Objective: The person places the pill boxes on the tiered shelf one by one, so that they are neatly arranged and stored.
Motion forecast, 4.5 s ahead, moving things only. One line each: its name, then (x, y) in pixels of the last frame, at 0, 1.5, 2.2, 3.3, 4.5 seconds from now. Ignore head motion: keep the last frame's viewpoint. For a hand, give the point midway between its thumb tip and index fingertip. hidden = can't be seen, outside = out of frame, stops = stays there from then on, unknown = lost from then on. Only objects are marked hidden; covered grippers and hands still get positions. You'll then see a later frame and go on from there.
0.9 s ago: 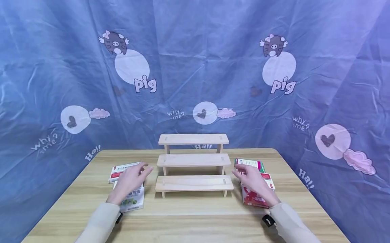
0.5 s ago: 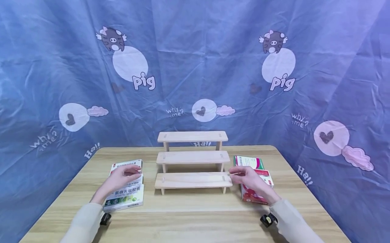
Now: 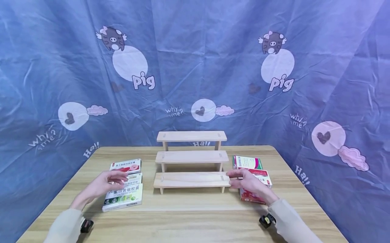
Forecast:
white and green pill box: (123, 198) (123, 197) (126, 184) (145, 150) (173, 136)
left hand: (127, 183) (115, 202) (117, 188) (137, 157) (164, 141)

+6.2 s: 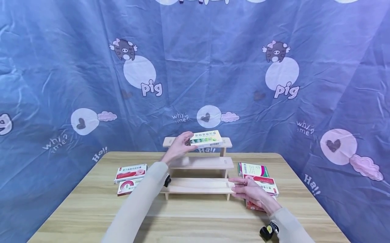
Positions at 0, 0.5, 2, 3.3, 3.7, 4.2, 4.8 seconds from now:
left hand: (199, 141) (201, 141) (204, 140) (200, 136) (192, 137) (180, 143) (164, 157)

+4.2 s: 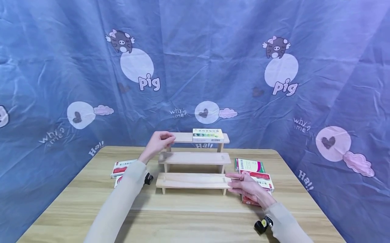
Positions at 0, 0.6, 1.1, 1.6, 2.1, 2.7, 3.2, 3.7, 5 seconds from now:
white pill box with dark red arcs: (120, 181) (120, 181) (120, 181) (120, 181) (120, 181) (132, 180) (132, 181) (133, 181) (145, 145)
left hand: (178, 139) (162, 153) (149, 165) (138, 173) (130, 181) (127, 184) (125, 187) (126, 185) (137, 149)

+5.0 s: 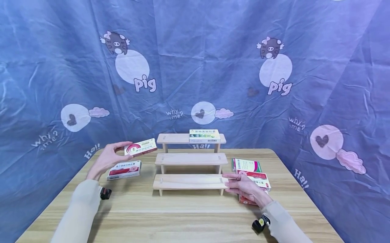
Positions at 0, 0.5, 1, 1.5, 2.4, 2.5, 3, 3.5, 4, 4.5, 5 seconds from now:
white pill box with dark red arcs: (141, 147) (152, 139) (164, 137) (172, 137) (175, 137) stops
left hand: (134, 151) (145, 144) (158, 141) (166, 139) (169, 135) (169, 135) (169, 135) (166, 134) (161, 136) (154, 146) (139, 158)

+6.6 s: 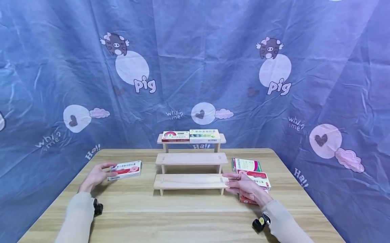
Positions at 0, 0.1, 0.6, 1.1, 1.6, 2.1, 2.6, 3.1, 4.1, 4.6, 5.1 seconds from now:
white pill box with red band and pink circle: (125, 170) (126, 170) (128, 170) (130, 174) (129, 175) (131, 167) (135, 161) (146, 160) (164, 160) (169, 158) (173, 157)
left hand: (118, 171) (119, 171) (122, 174) (124, 177) (122, 178) (123, 170) (128, 164) (138, 163) (157, 163) (161, 160) (165, 158)

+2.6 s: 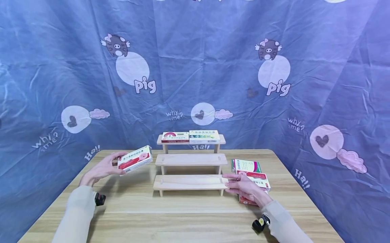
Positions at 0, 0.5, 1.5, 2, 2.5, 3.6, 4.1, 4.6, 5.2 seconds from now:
white pill box with red band and pink circle: (135, 160) (145, 159) (163, 160) (169, 159) (173, 158) stops
left hand: (128, 164) (138, 164) (156, 163) (161, 160) (164, 159) (166, 158) (165, 160) (164, 159) (164, 156)

